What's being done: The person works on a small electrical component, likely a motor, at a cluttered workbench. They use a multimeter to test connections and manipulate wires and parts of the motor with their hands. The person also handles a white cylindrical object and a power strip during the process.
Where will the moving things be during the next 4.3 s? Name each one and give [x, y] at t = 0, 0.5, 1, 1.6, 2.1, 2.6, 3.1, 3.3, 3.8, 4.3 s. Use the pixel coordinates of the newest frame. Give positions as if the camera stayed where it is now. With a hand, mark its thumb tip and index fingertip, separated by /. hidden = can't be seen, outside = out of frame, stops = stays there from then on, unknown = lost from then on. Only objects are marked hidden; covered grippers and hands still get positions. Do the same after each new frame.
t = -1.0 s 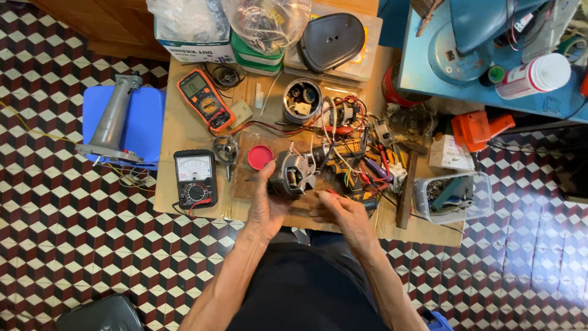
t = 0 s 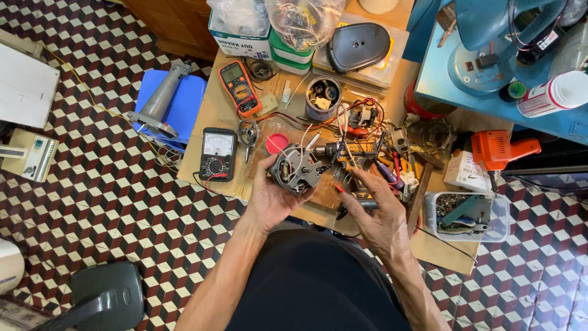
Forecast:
small grey electric motor: [296, 171] [308, 172] [314, 155] [292, 122] outside [353, 80] [351, 54] [350, 51] [378, 96] [314, 173]
yellow and black cordless drill: [359, 159] [359, 159] [359, 159] [359, 159] [359, 175] [360, 157] stops
white wire with red clip: [348, 154] [383, 149] [383, 149] [383, 149] [383, 149] [383, 149] [437, 146] [472, 167] [515, 208] [448, 214]
left hand: [272, 155]/[300, 154] [269, 158]/[306, 151] [292, 137]/[312, 137] [263, 106]/[287, 94] outside [338, 59]/[348, 64] [331, 27]/[359, 37] [332, 20]/[360, 32] [364, 72]/[382, 78] [304, 159]/[313, 165]
right hand: [344, 200]/[356, 169] [310, 205]/[333, 147] [403, 196]/[423, 172] [352, 180]/[372, 171] [371, 201]/[371, 195] [367, 187]/[373, 180] [411, 187]/[420, 187] [431, 206]/[431, 205] [462, 228]/[463, 232] [451, 246]/[452, 243]

